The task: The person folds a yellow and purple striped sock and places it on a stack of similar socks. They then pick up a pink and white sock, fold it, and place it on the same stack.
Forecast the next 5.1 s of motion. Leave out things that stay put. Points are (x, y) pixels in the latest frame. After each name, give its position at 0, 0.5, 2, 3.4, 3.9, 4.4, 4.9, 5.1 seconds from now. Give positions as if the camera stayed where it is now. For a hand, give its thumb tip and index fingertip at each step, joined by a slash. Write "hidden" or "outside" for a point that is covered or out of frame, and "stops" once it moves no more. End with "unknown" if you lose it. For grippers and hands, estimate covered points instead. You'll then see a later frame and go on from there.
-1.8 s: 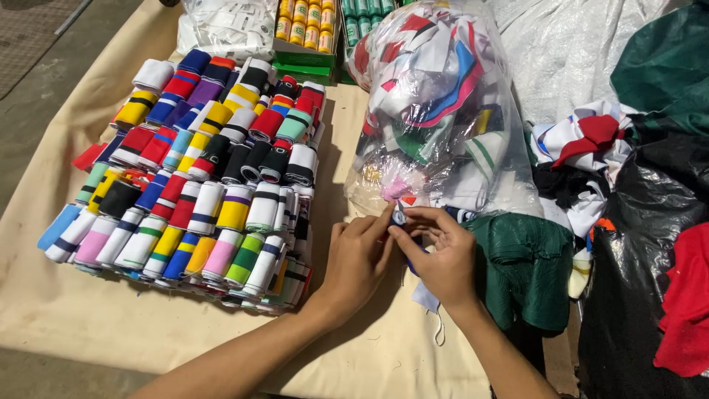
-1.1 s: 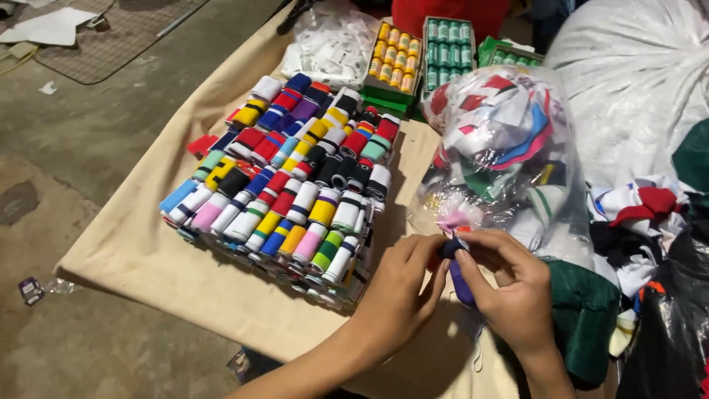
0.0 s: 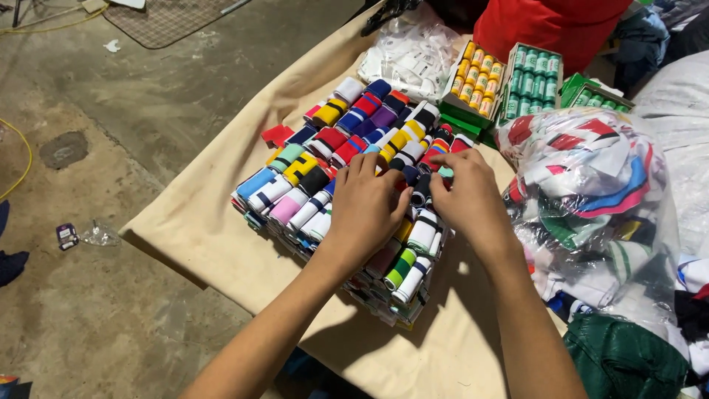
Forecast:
yellow, purple and white striped fabric strip: hidden hidden hidden hidden hidden (509, 247) (550, 283) (549, 278)
left hand: (406, 191)/(398, 183) (424, 187)/(421, 181) (465, 241)/(464, 211) (559, 339)/(541, 324) (516, 268)/(523, 242) (505, 269)/(509, 254) (542, 278)/(545, 271) (547, 290)/(542, 270)
right hand: (435, 175)/(430, 160) (457, 170)/(458, 153) (497, 224)/(476, 197) (537, 331)/(518, 306) (531, 326)/(548, 317) (532, 293)/(544, 292) (553, 294)/(566, 286) (560, 289)/(567, 286)

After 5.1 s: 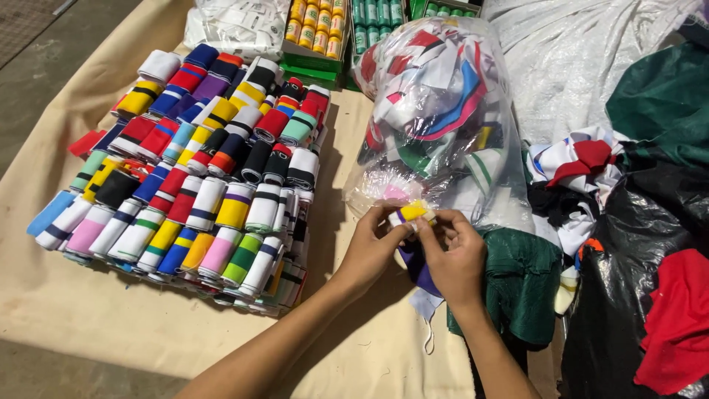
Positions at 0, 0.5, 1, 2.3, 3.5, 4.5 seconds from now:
yellow, purple and white striped fabric strip: (411, 214) (410, 229) (415, 231) (410, 243) (409, 246) (406, 254)
left hand: (409, 227)/(406, 207) (406, 211)/(411, 215) (413, 222)/(413, 221) (407, 209)/(416, 217) (411, 216)/(419, 221) (386, 298)/(383, 273)
right hand: (421, 222)/(428, 216) (420, 223)/(421, 218) (420, 220)/(428, 214) (436, 215)/(432, 218) (427, 217)/(439, 212) (436, 228)/(439, 226)

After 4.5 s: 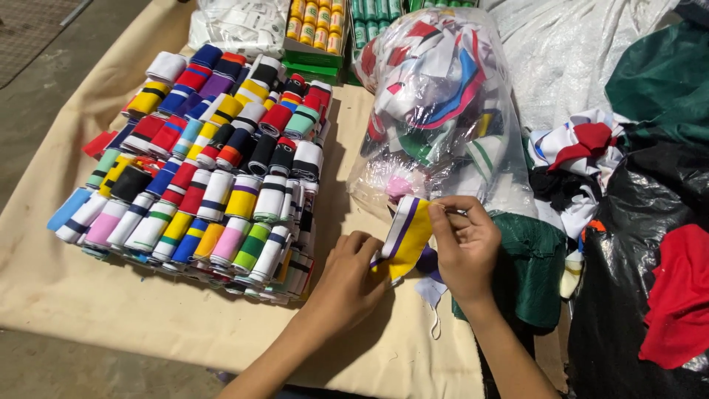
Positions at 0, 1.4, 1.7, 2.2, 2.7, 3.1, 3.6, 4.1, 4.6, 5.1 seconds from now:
yellow, purple and white striped fabric strip: (405, 237) (390, 268) (387, 287) (388, 291) (391, 290) (393, 287) (396, 280) stops
left hand: (388, 281)/(384, 257) (395, 290)/(402, 299) (391, 290)/(362, 315) (382, 243)/(384, 236) (397, 242)/(403, 224) (395, 230)/(400, 226) (400, 229)/(404, 230) (396, 227)/(394, 219) (396, 225)/(397, 214) (395, 221)/(397, 214)
right hand: (433, 209)/(436, 207) (417, 136)/(443, 102) (414, 226)/(413, 225) (399, 243)/(398, 240) (409, 232)/(405, 231) (404, 231)/(408, 217) (413, 226)/(414, 218) stops

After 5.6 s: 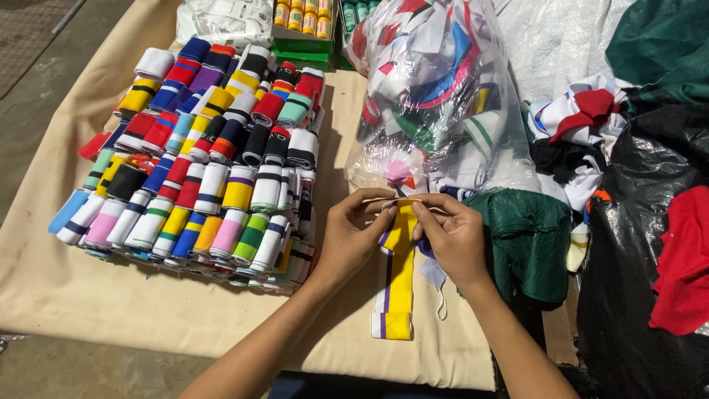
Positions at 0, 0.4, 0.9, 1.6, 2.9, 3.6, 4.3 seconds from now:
left hand: (395, 209)/(395, 192) (397, 208)/(397, 198) (388, 211)/(399, 200) (388, 206)/(394, 186) (392, 189)/(400, 178) (402, 192)/(394, 174) (392, 191)/(398, 181)
right hand: (413, 205)/(411, 197) (419, 204)/(414, 195) (420, 213)/(409, 203) (412, 205)/(410, 196) (417, 192)/(417, 181) stops

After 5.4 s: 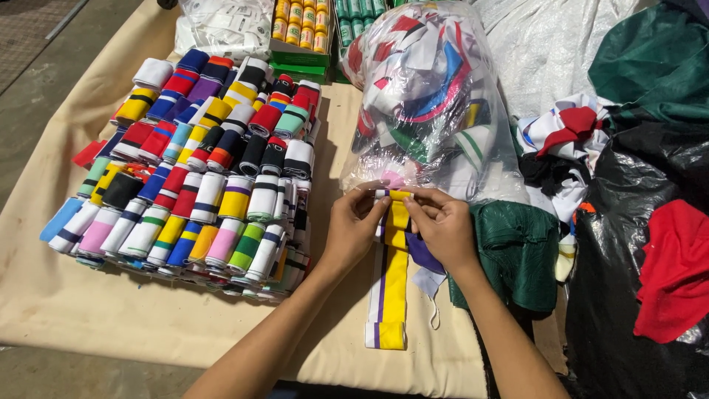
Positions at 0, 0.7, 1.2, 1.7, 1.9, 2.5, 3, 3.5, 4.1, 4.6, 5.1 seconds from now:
yellow, purple and white striped fabric strip: (391, 265) (391, 265) (391, 264) (391, 265) (391, 264) (388, 255) (391, 250) (391, 246) (394, 239) stops
left hand: (389, 200)/(387, 182) (390, 196)/(391, 184) (388, 197)/(387, 178) (383, 198)/(385, 182) (384, 198)/(387, 181) (387, 199)/(383, 182) (386, 198)/(383, 181) (399, 201)/(390, 183) (404, 230)/(388, 193) (402, 217)/(398, 210) (397, 211)/(397, 208)

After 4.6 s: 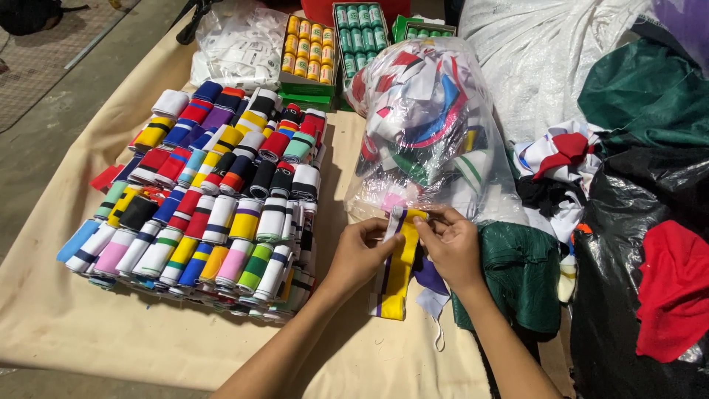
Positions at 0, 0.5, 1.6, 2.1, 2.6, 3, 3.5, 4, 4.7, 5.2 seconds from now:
yellow, purple and white striped fabric strip: (397, 258) (394, 257) (391, 254) (392, 248) (393, 241) (398, 240) (395, 236) (396, 236) (406, 233) (398, 231)
left hand: (403, 236)/(399, 229) (398, 229)/(398, 227) (396, 226)/(394, 218) (401, 231)/(394, 218) (395, 230)/(392, 221) (409, 236)/(403, 219) (397, 227)/(395, 216) (396, 228)/(395, 216) (404, 237)/(408, 220) (404, 234)/(401, 209)
right hand: (412, 220)/(417, 208) (401, 226)/(405, 219) (402, 236)/(404, 223) (407, 234)/(404, 221) (409, 229)/(404, 212) (407, 235)/(415, 230) (415, 230)/(408, 219) (409, 230)/(406, 218) (401, 236)/(412, 221) (405, 236)/(403, 224)

